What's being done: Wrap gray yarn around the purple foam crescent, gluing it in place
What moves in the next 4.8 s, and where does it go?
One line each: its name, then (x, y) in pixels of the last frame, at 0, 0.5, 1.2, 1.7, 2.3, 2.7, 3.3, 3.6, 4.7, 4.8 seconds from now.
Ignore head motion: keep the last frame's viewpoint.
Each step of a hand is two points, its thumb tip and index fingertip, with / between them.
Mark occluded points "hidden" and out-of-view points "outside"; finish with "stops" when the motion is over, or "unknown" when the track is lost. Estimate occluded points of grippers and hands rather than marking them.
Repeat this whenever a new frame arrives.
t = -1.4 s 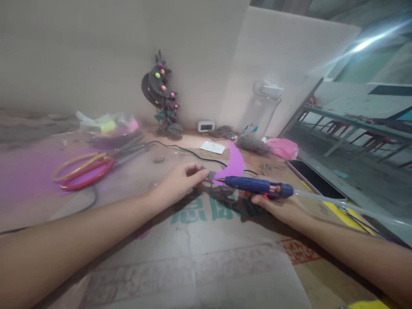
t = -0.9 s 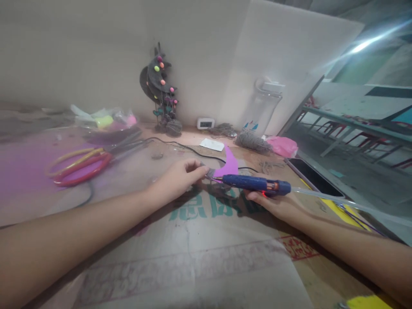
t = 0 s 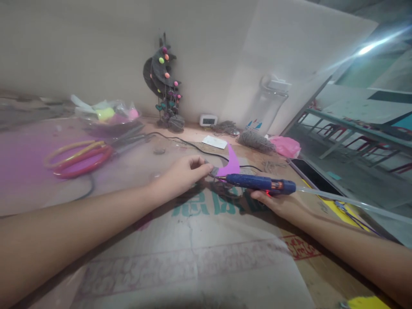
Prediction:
purple foam crescent: (232, 167) (232, 168) (233, 168) (233, 167) (233, 165) (233, 164) (233, 164) (236, 162) (248, 173) (246, 174)
blue hot glue gun: (259, 183) (258, 184) (258, 182) (259, 181) (259, 179) (260, 177) (259, 176) (262, 175) (274, 140) (254, 133)
right hand: (246, 191)/(253, 194) (246, 190)/(256, 195) (245, 190)/(256, 194) (247, 188)/(254, 192) (249, 185)/(248, 186) (249, 183)/(247, 182) (249, 182)/(247, 182) (252, 180)/(254, 186) (262, 145)/(257, 152) (248, 140)/(248, 143)

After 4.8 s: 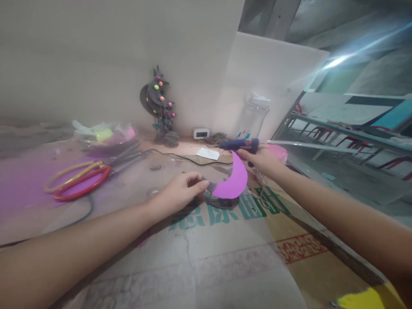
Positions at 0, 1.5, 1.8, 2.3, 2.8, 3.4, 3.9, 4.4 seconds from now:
purple foam crescent: (236, 184) (228, 176) (227, 186) (231, 187) (236, 191) (241, 198) (246, 198) (241, 200)
blue hot glue gun: (241, 145) (221, 145) stops
gray yarn strand: (212, 201) hidden (215, 178) (221, 179) (227, 178) (228, 179) (228, 179) (218, 189)
left hand: (210, 182)/(203, 192) (205, 177)/(196, 184) (207, 179)/(199, 188) (208, 181)/(199, 191) (211, 185)/(202, 195) (212, 189)/(209, 197) (213, 190)/(208, 199) (211, 185)/(202, 196)
right hand: (237, 151)/(239, 154) (207, 204)/(205, 208) (221, 170)/(220, 172) (233, 170)/(233, 172) (238, 163)/(239, 166) (238, 163)/(239, 166) (239, 158)/(239, 162) (230, 171)/(222, 167)

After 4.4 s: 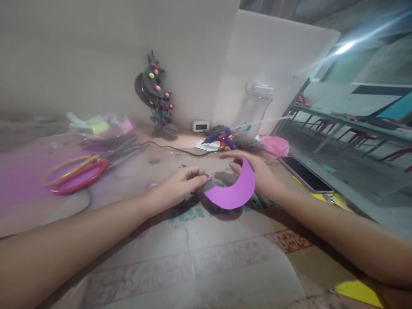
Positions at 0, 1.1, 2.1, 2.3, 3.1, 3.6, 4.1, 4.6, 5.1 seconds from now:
purple foam crescent: (241, 192) (240, 187) (228, 163) (235, 166) (238, 167) (234, 168) (223, 178) (226, 178) (234, 163)
gray yarn strand: (218, 181) (215, 183) (204, 171) (205, 173) (209, 175) (204, 174) (205, 188) (202, 198) (205, 174)
left hand: (210, 177)/(201, 188) (209, 179)/(203, 188) (200, 165)/(193, 175) (203, 167)/(199, 176) (207, 172)/(203, 180) (204, 167)/(199, 178) (212, 173)/(213, 176) (191, 158)/(193, 161) (203, 162)/(203, 170)
right hand: (230, 163)/(221, 159) (218, 176)/(220, 178) (226, 167)/(228, 176) (218, 178)/(225, 187) (220, 177)/(226, 184) (218, 181)/(225, 187) (218, 189)/(230, 201) (221, 190)/(232, 200) (225, 170)/(231, 183)

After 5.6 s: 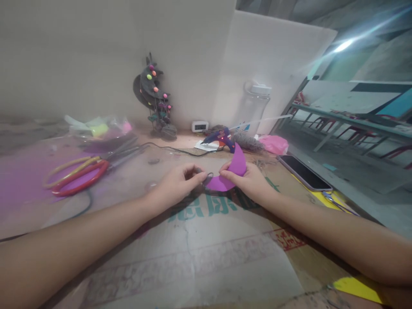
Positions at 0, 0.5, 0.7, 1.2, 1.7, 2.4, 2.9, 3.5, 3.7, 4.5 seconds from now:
purple foam crescent: (236, 170) (234, 169) (229, 172) (231, 172) (230, 174) (225, 175) (222, 178) (228, 175) (228, 184) (233, 184)
gray yarn strand: (209, 178) (207, 177) (207, 176) (208, 177) (208, 175) (208, 175) (207, 175) (207, 175) (210, 178) (221, 178)
right hand: (221, 172)/(222, 175) (219, 174)/(219, 174) (228, 162)/(229, 169) (221, 169)/(224, 166) (242, 147)/(233, 162) (227, 158)/(231, 167) (227, 171)/(222, 167) (239, 149)/(234, 140) (229, 173)/(222, 158) (255, 130)/(253, 136)

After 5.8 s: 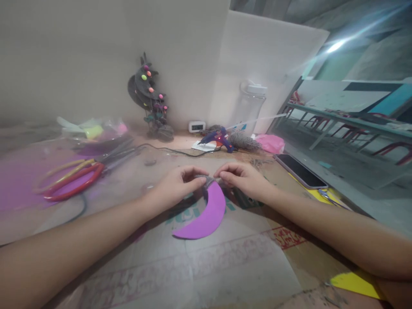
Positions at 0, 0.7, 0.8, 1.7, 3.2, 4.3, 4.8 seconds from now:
purple foam crescent: (212, 216) (208, 207) (209, 207) (216, 203) (209, 209) stops
blue hot glue gun: (216, 137) (216, 137) (216, 137) (226, 132) (238, 181) stops
gray yarn strand: (211, 180) (212, 201) stops
left hand: (207, 179)/(208, 178) (202, 173)/(201, 172) (203, 173)/(201, 172) (204, 170)/(198, 179) stops
right hand: (219, 175)/(215, 177) (242, 145)/(244, 151) (244, 143)/(242, 148) (223, 143)/(224, 146) (234, 190)/(239, 190) stops

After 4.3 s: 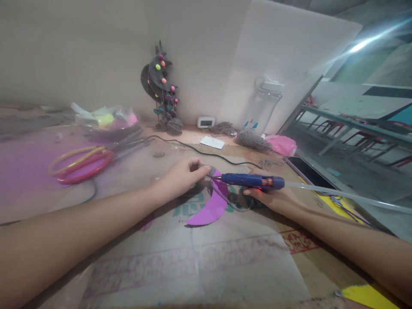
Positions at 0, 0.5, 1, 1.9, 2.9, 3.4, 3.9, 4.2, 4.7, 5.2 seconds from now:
purple foam crescent: (216, 206) (217, 205) (217, 205) (217, 206) (219, 205) (219, 204) (219, 205) (217, 197) (217, 201) (217, 203)
blue hot glue gun: (251, 180) (251, 179) (253, 178) (254, 175) (245, 126) (226, 130) stops
gray yarn strand: (223, 197) (222, 197) (223, 196) (222, 197) (222, 199) (224, 200) (224, 201) (220, 190) (219, 184) (220, 198)
right hand: (242, 189)/(249, 190) (242, 188)/(248, 189) (243, 185)/(249, 188) (244, 182)/(245, 182) (237, 137)/(241, 136) (224, 136)/(226, 137) unknown

